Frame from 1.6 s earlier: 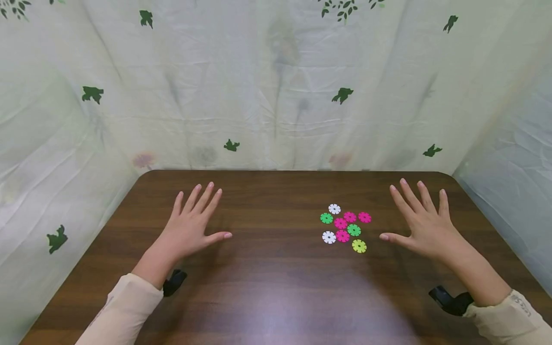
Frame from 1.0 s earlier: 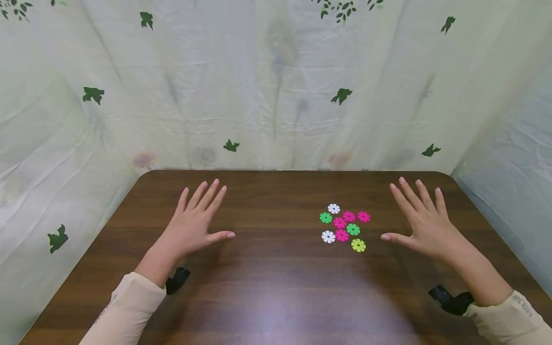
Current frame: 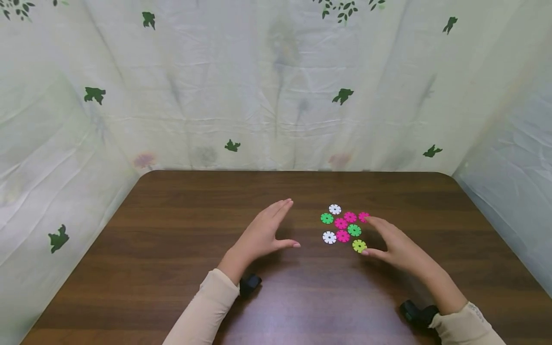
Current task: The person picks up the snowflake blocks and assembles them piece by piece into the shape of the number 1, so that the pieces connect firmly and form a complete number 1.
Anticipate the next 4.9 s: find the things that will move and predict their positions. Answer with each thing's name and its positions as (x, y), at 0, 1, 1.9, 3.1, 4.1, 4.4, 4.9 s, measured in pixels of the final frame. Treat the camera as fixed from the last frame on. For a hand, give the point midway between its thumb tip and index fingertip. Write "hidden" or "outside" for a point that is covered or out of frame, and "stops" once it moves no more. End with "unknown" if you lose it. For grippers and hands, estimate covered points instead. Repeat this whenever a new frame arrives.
white snowflake block: (329, 238) (330, 237) (306, 225) (302, 232) (292, 225) (290, 225) (293, 230)
yellow snowflake block: (360, 246) (361, 246) (327, 222) (314, 230) (304, 222) (303, 222) (306, 227)
green snowflake block: (354, 230) (354, 230) (354, 230) hidden (357, 229) (354, 221) (327, 224)
left hand: (288, 223) (323, 237) (300, 229) (307, 233) (297, 223) (296, 224) (299, 229)
right hand: (355, 235) (352, 245) (322, 224) (310, 229) (348, 228) (347, 219) (321, 225)

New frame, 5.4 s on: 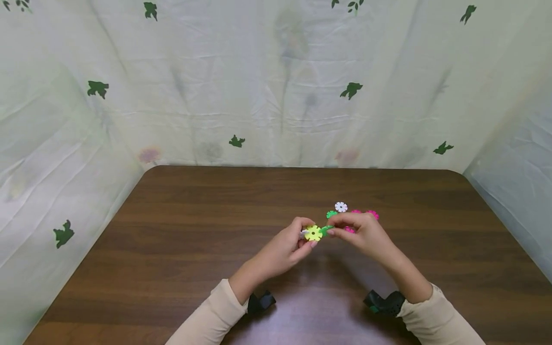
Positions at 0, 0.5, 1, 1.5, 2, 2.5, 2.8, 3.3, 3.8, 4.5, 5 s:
white snowflake block: (304, 233) (301, 232) (297, 240) (292, 239) (290, 237) (290, 238) (291, 240) (291, 240) (292, 240) hidden hidden
yellow snowflake block: (313, 234) (312, 231) (307, 235) (301, 233) (298, 233) (299, 233) (298, 233) (298, 233) (299, 233) (295, 241) (288, 237)
green snowflake block: (325, 230) (325, 227) (319, 233) (313, 231) (309, 230) (310, 230) (310, 231) (310, 231) (311, 232) (303, 237) (297, 232)
pink snowflake block: (350, 231) (350, 231) (350, 231) (350, 231) (350, 231) (349, 234) (343, 222) (324, 228) (323, 228) (315, 236) (310, 230)
right hand: (320, 232) (318, 230) (314, 234) (325, 226) (337, 231) (339, 234) (334, 224) (317, 231) (316, 232) (312, 232) (345, 209)

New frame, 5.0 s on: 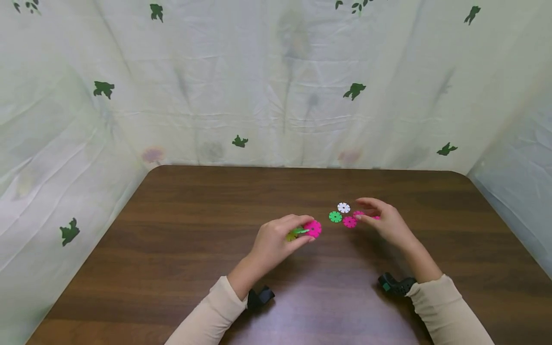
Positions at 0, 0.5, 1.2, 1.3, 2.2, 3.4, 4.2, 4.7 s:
green snowflake block: (300, 232) (301, 232) (301, 232) (301, 232) (302, 237) (300, 246) (293, 241) (293, 241)
pink snowflake block: (313, 229) (314, 230) (314, 230) (314, 230) (316, 235) (309, 241) (301, 235) (301, 235)
pink snowflake block: (359, 215) (362, 221) (348, 218) (343, 221) (328, 230) (321, 239) (314, 231) (314, 231)
left hand: (306, 231) (306, 231) (306, 231) (306, 231) (309, 235) (314, 240) (306, 232) (306, 233)
right hand: (348, 209) (350, 220) (338, 220) (335, 223) (320, 235) (316, 236) (361, 212) (366, 222)

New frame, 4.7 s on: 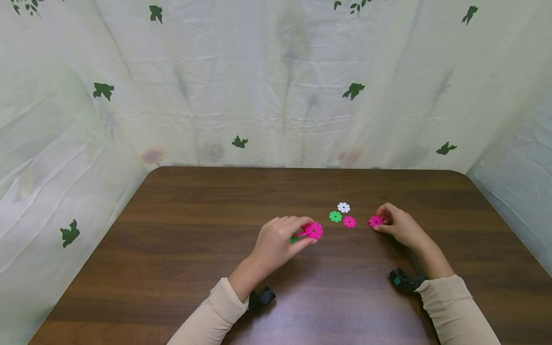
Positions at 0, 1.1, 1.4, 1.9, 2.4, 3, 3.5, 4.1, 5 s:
white snowflake block: hidden hidden hidden hidden (262, 245) (249, 240) (246, 239) (250, 240) (251, 242)
pink snowflake block: (301, 235) (306, 236) (306, 239) (303, 237) (303, 243) (290, 233) (286, 230) (292, 236) (294, 239)
pink snowflake block: (314, 231) (318, 235) (318, 237) (316, 235) (313, 239) (298, 229) (295, 226) (300, 230) (303, 234)
pink snowflake block: (376, 222) (333, 232) (331, 234) (329, 232) (324, 236) (309, 227) (306, 224) (311, 229) (313, 233)
pink snowflake block: (349, 222) (349, 222) (349, 222) (349, 222) (349, 222) (349, 222) (349, 225) (340, 222) (327, 229)
left hand: (306, 232) (311, 237) (312, 239) (311, 238) (314, 238) (302, 229) (298, 224) (304, 231) (308, 236)
right hand: (366, 222) (326, 235) (323, 238) (319, 236) (318, 236) (338, 212) (342, 224) (331, 223) (321, 234)

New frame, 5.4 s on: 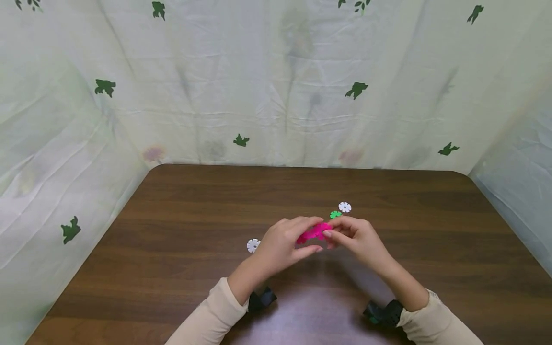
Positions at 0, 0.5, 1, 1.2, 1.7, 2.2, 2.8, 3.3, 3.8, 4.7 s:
white snowflake block: (254, 245) (239, 238) (234, 235) (234, 235) (238, 240) (245, 246) (247, 248) (241, 246) (233, 245) (231, 244)
yellow snowflake block: hidden (247, 236) (243, 233) (243, 233) (246, 238) (252, 245) (254, 247) (252, 243) (245, 241) (243, 240)
pink snowflake block: (303, 239) (288, 229) (282, 225) (282, 225) (287, 229) (295, 237) (298, 241) hidden hidden hidden
pink snowflake block: (312, 234) (296, 224) (290, 220) (290, 220) (293, 224) (301, 232) (305, 237) (299, 235) (294, 234) (291, 234)
pink snowflake block: (323, 231) (307, 221) (301, 216) (301, 216) (305, 221) (312, 230) (315, 236) (311, 236) (302, 230) (300, 229)
green snowflake block: (336, 215) (336, 215) (336, 218) (343, 226) (344, 228) (331, 228) (326, 233) (322, 235) (313, 228) (312, 227)
left hand: (313, 234) (299, 222) (293, 216) (293, 216) (298, 221) (307, 231) (311, 236) (314, 236) (306, 230) (303, 228)
right hand: (316, 234) (328, 217) (330, 222) (331, 224) (333, 228) (326, 230) (320, 235) (317, 232) (332, 208) (336, 212)

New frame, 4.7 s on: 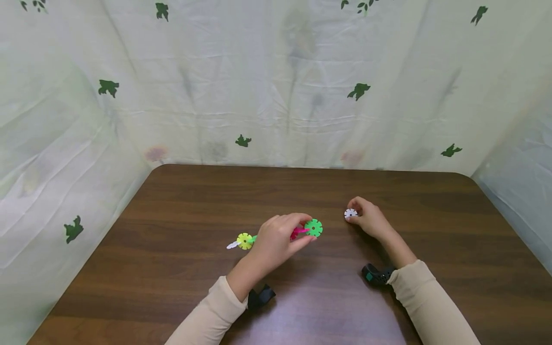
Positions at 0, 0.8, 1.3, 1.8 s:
pink snowflake block: (293, 235) (296, 236) (298, 238) (302, 242)
pink snowflake block: (302, 230) (303, 232) (306, 233) (313, 237)
white snowflake block: (350, 214) (330, 226) (328, 227) (337, 226)
left hand: (305, 229) (306, 232) (308, 233) (314, 235)
right hand: (338, 213) (324, 228) (319, 231) (316, 232)

